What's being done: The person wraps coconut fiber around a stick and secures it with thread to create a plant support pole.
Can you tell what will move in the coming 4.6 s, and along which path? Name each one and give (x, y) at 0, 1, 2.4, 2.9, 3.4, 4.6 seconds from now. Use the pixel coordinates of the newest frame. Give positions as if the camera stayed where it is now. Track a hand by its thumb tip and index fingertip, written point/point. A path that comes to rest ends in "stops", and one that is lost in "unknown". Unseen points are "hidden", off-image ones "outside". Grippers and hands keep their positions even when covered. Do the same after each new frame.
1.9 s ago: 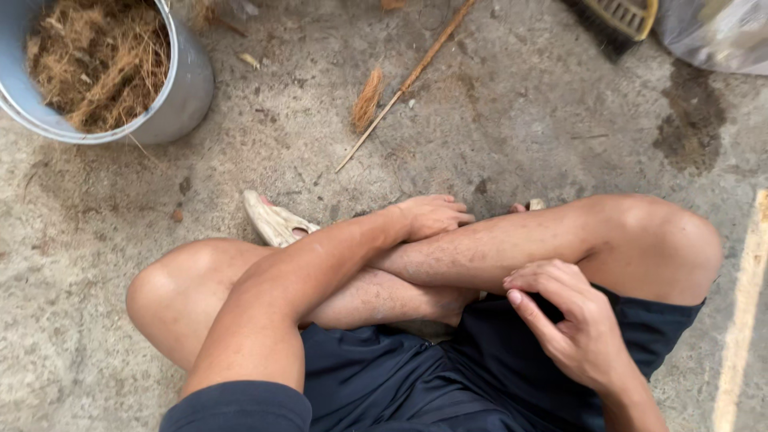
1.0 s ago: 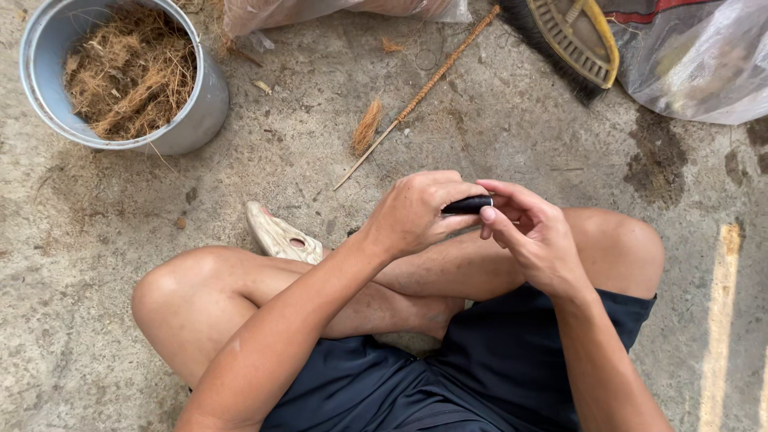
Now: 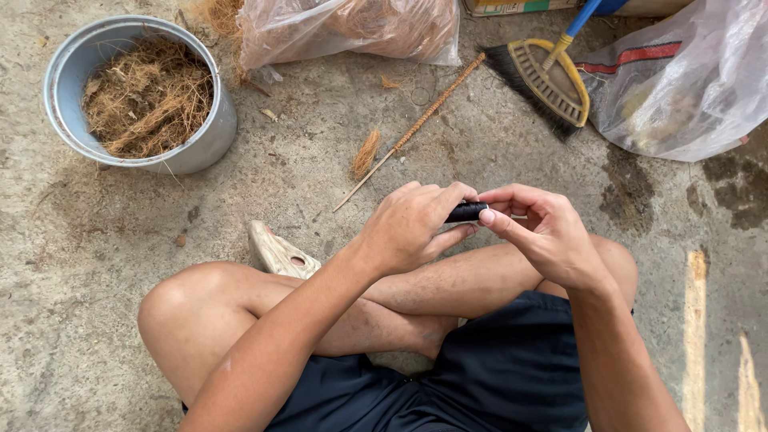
black thread spool: (464, 212) (485, 183) (470, 209) (487, 164) (472, 182) (453, 142)
left hand: (474, 231)/(471, 200) (479, 230)/(466, 236) (470, 197)/(469, 193) (469, 200)/(467, 196) (462, 166)/(463, 164) (449, 150)/(443, 156)
right hand: (485, 218)/(476, 201) (498, 195)/(498, 177) (479, 207)/(477, 186) (489, 197)/(487, 177) (481, 182)/(479, 165) (460, 148)/(455, 137)

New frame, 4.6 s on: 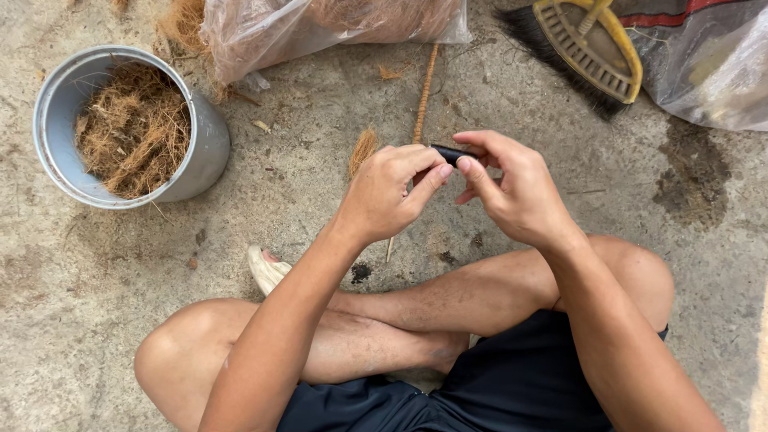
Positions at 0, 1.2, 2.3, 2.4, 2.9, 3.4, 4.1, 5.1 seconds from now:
black thread spool: (454, 156) (442, 180) (443, 141) (436, 154) (424, 155) (434, 134) (468, 178) (578, 426)
fiber-wrapped wooden stick: (415, 144) (415, 144) (415, 144) (415, 144) (415, 144) (415, 144) (414, 110) (520, 138)
left hand: (446, 172)/(441, 175) (439, 158)/(432, 172) (430, 147)/(430, 153) (425, 145)/(423, 149) (412, 149)/(412, 151) (411, 159)/(403, 140) (397, 154)/(387, 149) (437, 194)/(438, 193)
right hand: (461, 165)/(457, 148) (432, 187)/(432, 187) (442, 145)/(447, 140) (435, 159)/(439, 151) (428, 158)/(423, 155) (438, 140)/(429, 131) (440, 170)/(461, 202) (529, 402)/(570, 421)

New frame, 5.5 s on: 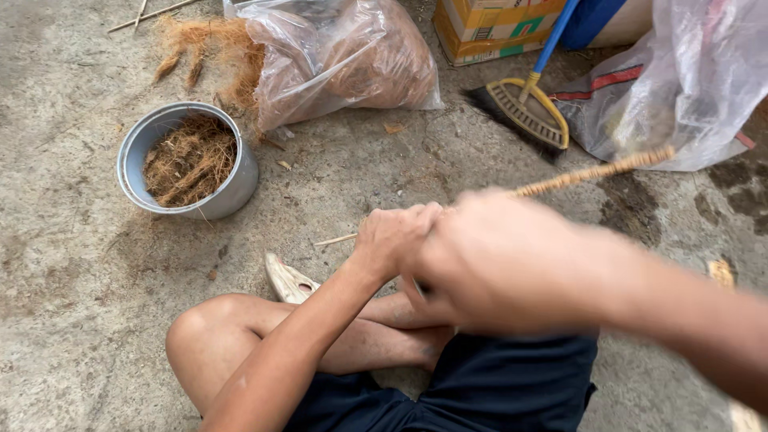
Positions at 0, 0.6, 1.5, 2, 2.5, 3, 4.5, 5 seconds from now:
black thread spool: (424, 286) (390, 188) (506, 253) (531, 144) (406, 221) (507, 70) (413, 242) (439, 229)
fiber-wrapped wooden stick: (510, 194) (443, 373) (303, 138) (352, 166) (288, 102) (351, 73) (435, 175) (431, 169)
left hand: (434, 222)/(428, 218) (397, 327)/(390, 322) (328, 172)/(342, 178) (365, 233)/(372, 228) (316, 172)/(326, 165) (357, 155)/(367, 161) (395, 205)/(397, 205) (407, 219)/(409, 222)
right hand: (428, 287)/(442, 278) (374, 211)/(409, 208) (478, 231)/(481, 256) (550, 121)/(515, 135) (410, 224)/(412, 210) (510, 91)/(503, 97) (424, 243)/(408, 242) (418, 220)/(424, 234)

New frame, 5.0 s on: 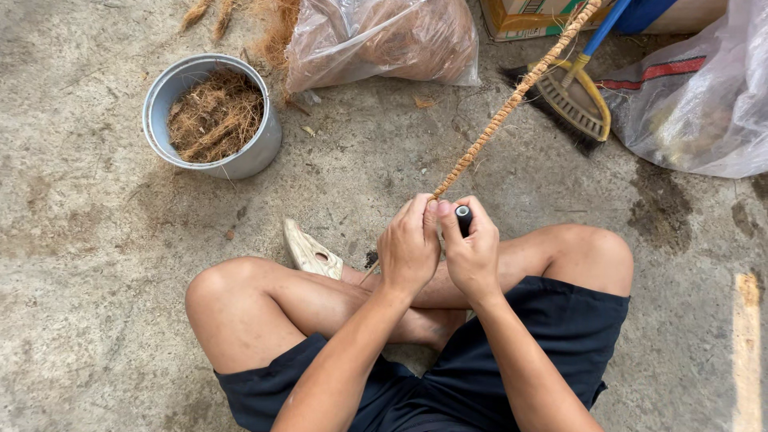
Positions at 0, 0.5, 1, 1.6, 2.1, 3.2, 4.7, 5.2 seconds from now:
black thread spool: (463, 218) (485, 194) (515, 198) (500, 214) (479, 220) (470, 224) (486, 228) (469, 231)
fiber-wrapped wooden stick: (473, 151) (481, 154) (496, 169) (490, 164) (466, 171) (464, 173) (475, 181) (454, 184)
small tuft of coconut fiber: hidden hidden (385, 257) (417, 230) (427, 241) (432, 246) (413, 258) (423, 256)
left hand: (432, 205)/(433, 208) (446, 215)/(447, 214) (377, 238)/(364, 238) (417, 236)/(408, 233) (422, 243)/(430, 222) (449, 243)/(437, 246) (404, 234)/(426, 234) (406, 234)/(434, 247)
right hand: (443, 208)/(447, 223) (460, 175)/(457, 192) (486, 183)/(482, 198) (471, 198)/(468, 214) (450, 207)/(448, 221) (441, 211)/(440, 223) (458, 215)/(455, 229) (441, 223)/(439, 236)

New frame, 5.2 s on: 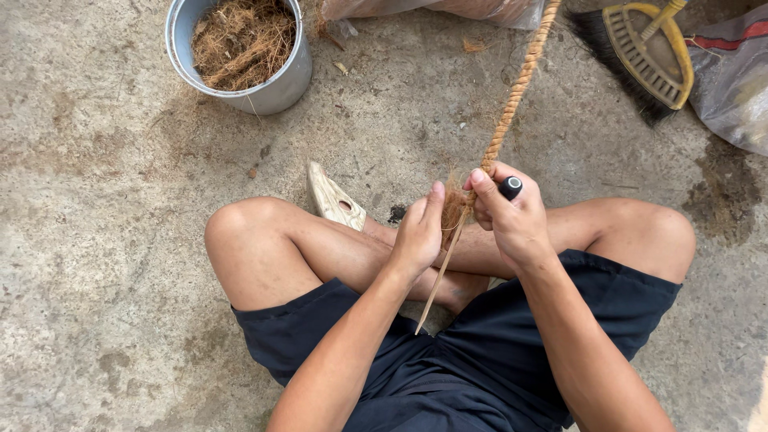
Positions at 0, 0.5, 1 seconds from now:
left hand: (436, 184)/(466, 201) (452, 197)/(464, 217) (462, 195)/(464, 206)

